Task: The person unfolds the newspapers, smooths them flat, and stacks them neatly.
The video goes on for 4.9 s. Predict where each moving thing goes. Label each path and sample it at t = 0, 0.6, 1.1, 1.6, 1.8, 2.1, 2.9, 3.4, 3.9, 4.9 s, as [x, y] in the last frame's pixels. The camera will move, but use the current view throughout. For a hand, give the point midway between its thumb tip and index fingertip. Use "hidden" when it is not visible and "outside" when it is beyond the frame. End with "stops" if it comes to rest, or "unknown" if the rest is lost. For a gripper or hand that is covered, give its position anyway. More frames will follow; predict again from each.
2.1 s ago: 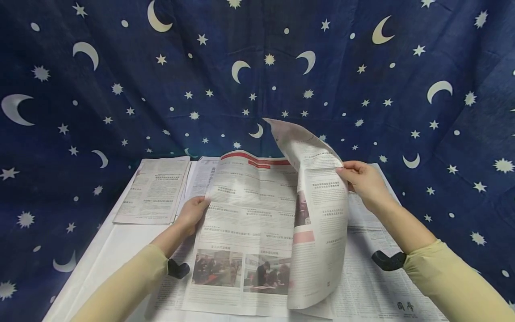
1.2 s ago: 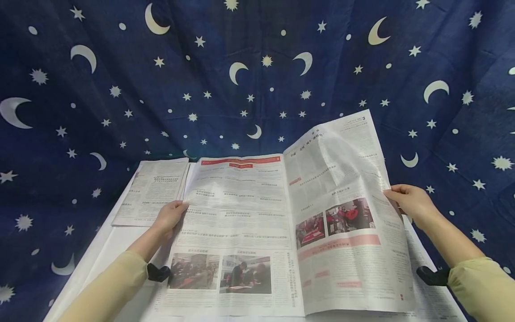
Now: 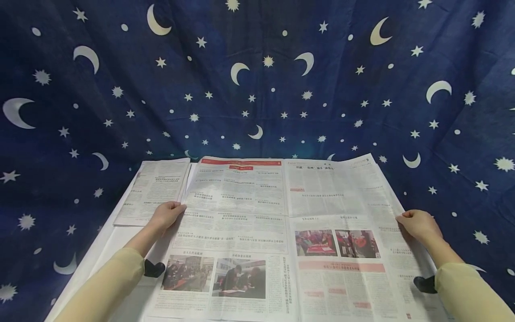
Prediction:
left hand: [185, 210] [184, 215] [186, 212] [187, 211] [187, 211] [187, 211] [187, 210] [188, 208] [187, 205] [123, 210]
right hand: [406, 221] [407, 226] [407, 226] [407, 225] [407, 226] [407, 226] [407, 226] [402, 224] [387, 213] [227, 208]

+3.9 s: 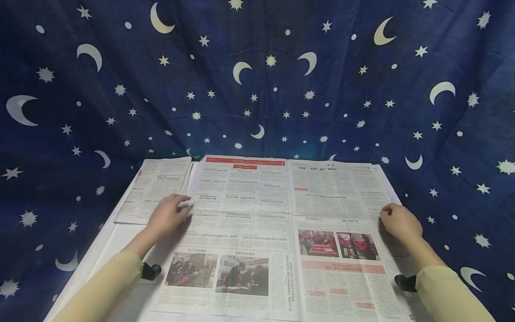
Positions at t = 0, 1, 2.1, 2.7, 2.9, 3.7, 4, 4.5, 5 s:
newspaper with red masthead and orange page: [155, 189] [155, 189] [157, 190] [157, 190] [158, 189] [156, 183] [174, 180] [208, 182] [239, 181]
left hand: [189, 204] [125, 208] [124, 213] [123, 211] [122, 210] [124, 204] [145, 200] [181, 200] [213, 201]
right hand: [389, 214] [229, 208] [186, 219] [185, 221] [185, 220] [187, 213] [197, 199] [227, 192] [261, 190]

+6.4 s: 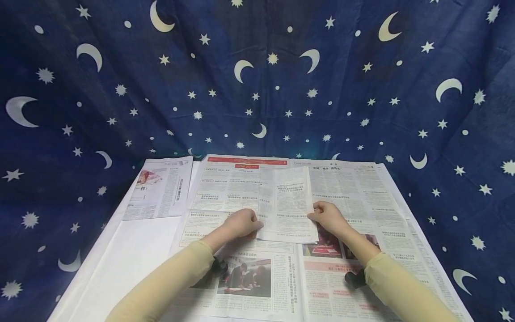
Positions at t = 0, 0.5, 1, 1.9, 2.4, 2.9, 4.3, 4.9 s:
newspaper with red masthead and orange page: [286, 204] [287, 205] [287, 205] [287, 206] [287, 205] [287, 206] [281, 203] [266, 200]
right hand: [312, 214] [314, 215] [316, 214] [318, 212] [313, 216] [295, 204] [296, 215] [303, 226]

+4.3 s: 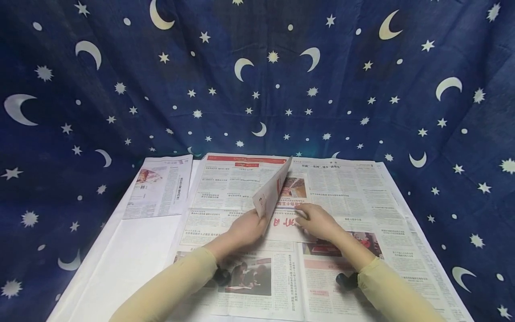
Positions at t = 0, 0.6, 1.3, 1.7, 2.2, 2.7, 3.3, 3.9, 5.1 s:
newspaper with red masthead and orange page: [282, 201] [266, 198] [258, 202] [258, 204] stops
left hand: [268, 212] [241, 203] [215, 219] [211, 228] [206, 231] [223, 216] [262, 237] unknown
right hand: [297, 213] [303, 224] unknown

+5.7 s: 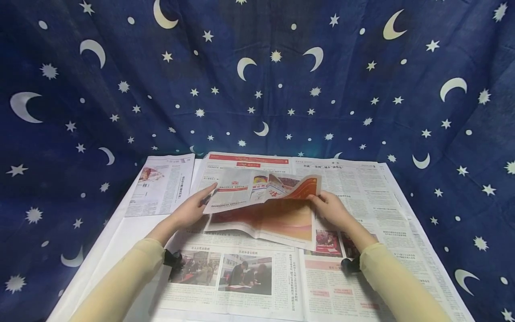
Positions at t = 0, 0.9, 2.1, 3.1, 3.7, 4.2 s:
newspaper with red masthead and orange page: [262, 206] [268, 201] [266, 204] [266, 212] [265, 216] [264, 219]
left hand: [214, 196] [217, 175] [220, 189] [220, 191] [219, 193] [216, 198]
right hand: [310, 196] [322, 184] [314, 186] [317, 194] [318, 199] [318, 202]

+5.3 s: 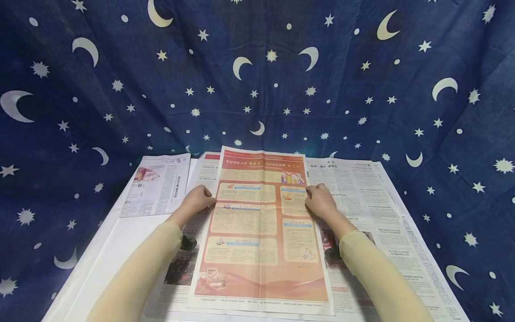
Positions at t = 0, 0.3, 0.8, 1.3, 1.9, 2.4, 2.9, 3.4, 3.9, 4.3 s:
newspaper with red masthead and orange page: [262, 221] [261, 222] [260, 223] [260, 223] [259, 224] [261, 224] [261, 224] [260, 224] [255, 224] [251, 224]
left hand: [213, 200] [208, 203] [204, 201] [202, 202] [215, 210] [225, 208] [225, 209] [225, 207] [218, 203] [213, 204]
right hand: [309, 193] [283, 191] [230, 203] [225, 207] [222, 203] [226, 198] [224, 202] [227, 203] [230, 206] [243, 195]

